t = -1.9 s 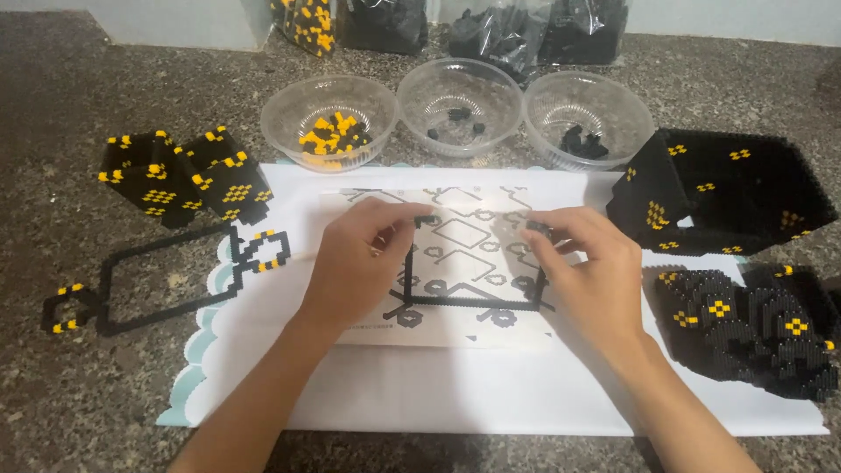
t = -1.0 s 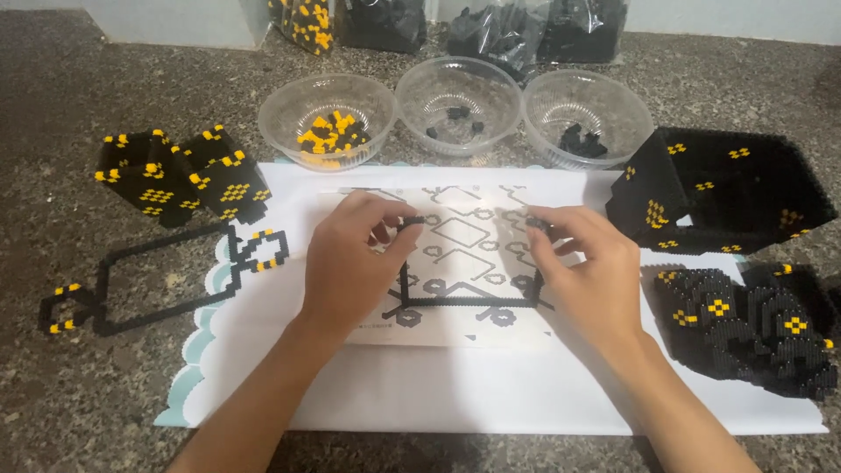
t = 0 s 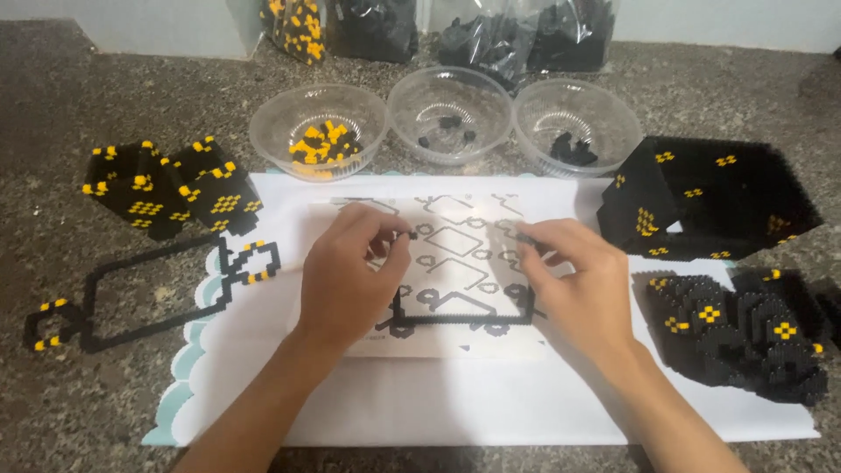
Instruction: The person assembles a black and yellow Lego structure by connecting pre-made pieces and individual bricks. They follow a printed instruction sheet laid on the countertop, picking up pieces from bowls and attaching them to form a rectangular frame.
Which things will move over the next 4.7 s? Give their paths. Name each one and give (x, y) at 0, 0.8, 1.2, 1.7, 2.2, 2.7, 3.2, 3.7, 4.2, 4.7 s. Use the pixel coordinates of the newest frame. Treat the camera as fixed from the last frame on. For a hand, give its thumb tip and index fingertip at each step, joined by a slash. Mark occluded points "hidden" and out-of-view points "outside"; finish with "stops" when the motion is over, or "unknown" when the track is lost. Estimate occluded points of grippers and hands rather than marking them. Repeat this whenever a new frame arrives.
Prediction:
black U-shaped brick frame: (464, 289) (461, 310) (457, 310) (457, 310) (456, 311) (458, 314) stops
small black brick strip: hidden hidden hidden hidden hidden hidden hidden (575, 117) (531, 177) (469, 263)
left hand: (403, 235)/(405, 226) (410, 245)/(416, 235) (408, 243)/(414, 232) (407, 242)/(413, 236) (408, 243)/(414, 237) (409, 244)/(416, 240) (410, 244)/(416, 240) (410, 246)/(414, 241) (420, 243)/(409, 242) (464, 271)/(465, 251)
right hand: (523, 249)/(517, 229) (579, 95)/(581, 95) (575, 130)/(569, 120) (596, 122)/(596, 124) (597, 117)/(597, 124) (581, 129)/(600, 138) (605, 122)/(602, 134) (606, 114)/(570, 121) (512, 172)/(499, 163) (464, 282)/(473, 249)

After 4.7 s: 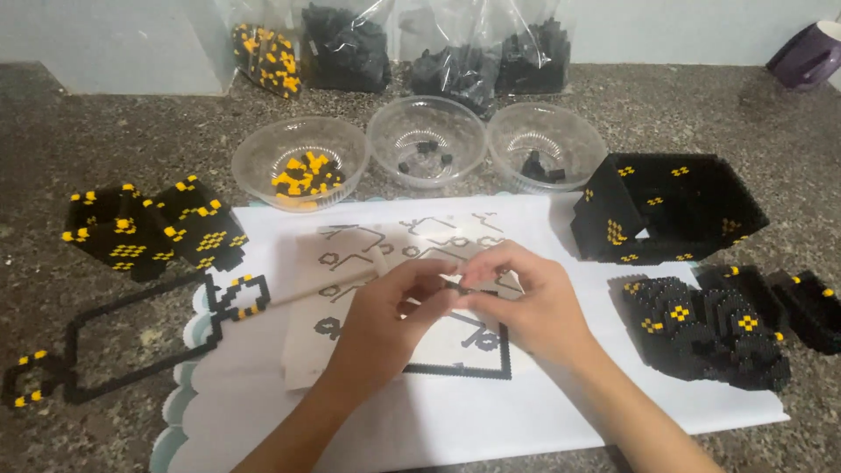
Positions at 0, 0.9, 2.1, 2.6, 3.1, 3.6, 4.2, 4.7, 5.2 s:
left hand: (453, 295)/(452, 275) (447, 272)/(452, 259) (437, 267)/(448, 259) (452, 288)/(467, 271) (456, 297)/(464, 282) (458, 300)/(462, 278) (457, 300)/(465, 284) stops
right hand: (453, 304)/(460, 273) (499, 303)/(494, 287) (492, 300)/(477, 266) (499, 309)/(476, 268) stops

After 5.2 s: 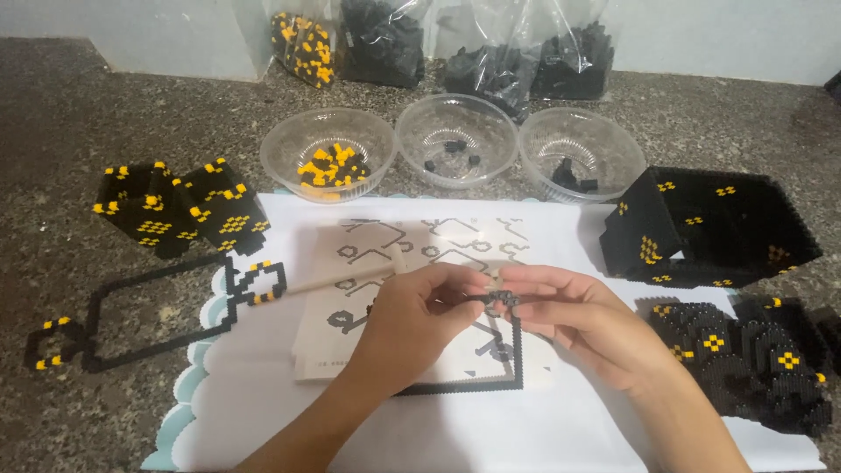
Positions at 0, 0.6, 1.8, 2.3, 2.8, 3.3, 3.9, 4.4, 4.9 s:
small white plastic hammer: (348, 279) (348, 279) (348, 279) (348, 279) (348, 279) (362, 253) (447, 288) (466, 307) (466, 300)
left hand: (476, 308)/(485, 291) (475, 306)/(487, 290) (476, 307)/(484, 287) (480, 310)/(492, 290) (330, 289)/(333, 252) (349, 266)/(360, 257) (419, 316)/(439, 293) (426, 331)/(448, 297) (416, 329)/(440, 298)
right hand: (520, 316)/(499, 274) (520, 318)/(495, 276) (510, 315)/(491, 276) (499, 309)/(487, 285) (497, 296)/(496, 291) (503, 310)/(493, 295) stops

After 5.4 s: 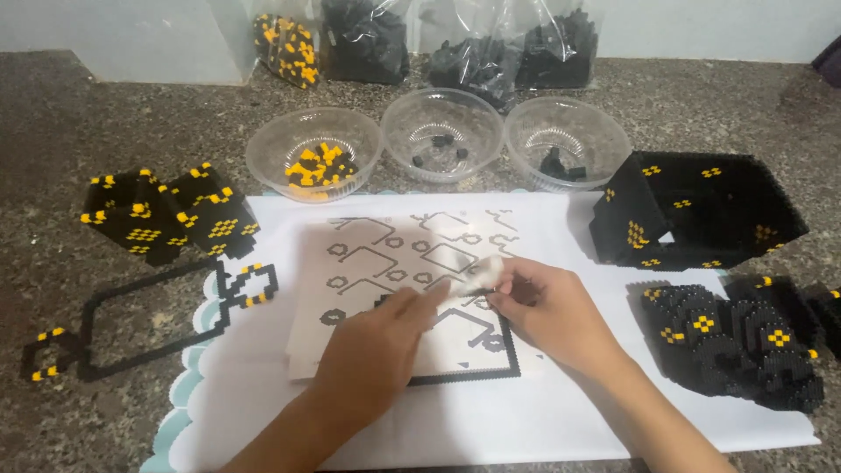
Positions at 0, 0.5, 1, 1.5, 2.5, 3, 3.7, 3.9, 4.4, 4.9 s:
small white plastic hammer: (453, 293) (447, 282) (454, 306) (454, 306) (417, 257) (373, 247) hidden hidden hidden hidden
black stepped brick dome with yellow flowers: (729, 342) (729, 342) (729, 342) (729, 342) (729, 342) (729, 342) (729, 342) (722, 337) (765, 329) (834, 310)
left hand: (412, 331)/(444, 290) (399, 329)/(436, 279) (400, 350)/(445, 294) (410, 347)/(443, 296) (388, 313)/(412, 264) (344, 273)/(359, 252) (485, 296)/(487, 270) (698, 355)/(637, 299) (782, 344)/(736, 294) outside/(764, 292)
right hand: (493, 299)/(477, 282) (496, 299)/(480, 278) (494, 303)/(476, 274) (501, 325)/(488, 276) (501, 324)/(490, 277) (501, 316)/(493, 274) (753, 372)/(835, 323) (768, 374)/(836, 329) (804, 370)/outside outside

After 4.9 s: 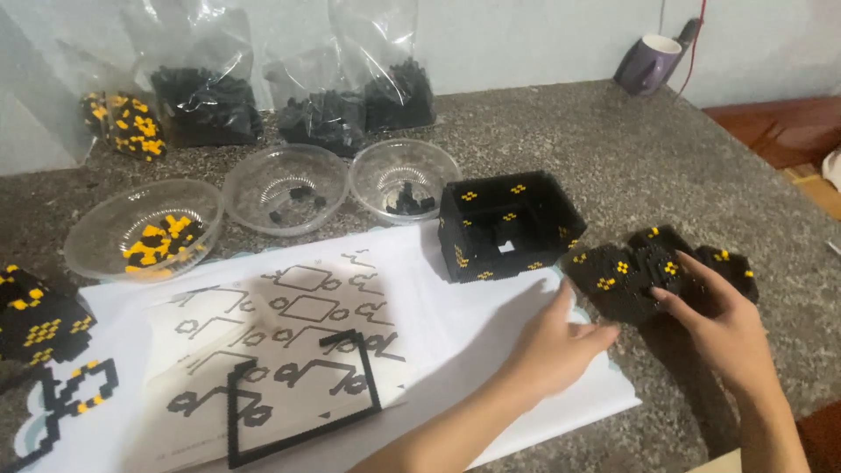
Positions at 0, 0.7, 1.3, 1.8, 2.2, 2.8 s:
black U-shaped brick frame: (302, 397) (302, 397) (302, 397) (302, 397) (302, 402) (337, 362)
small white plastic hammer: hidden hidden (214, 363) (223, 343) hidden hidden
large black brick box with yellow flowers: (510, 226) (508, 221) (558, 197) (479, 224) stops
left hand: (612, 328)/(567, 280) (497, 240)/(443, 186) (498, 244)/(491, 211) (197, 358)/(205, 329) (67, 438)/(58, 401) (97, 399)/(69, 362)
right hand: (659, 293)/(675, 257) (550, 196)/(563, 191) (613, 165)/(612, 170) unknown

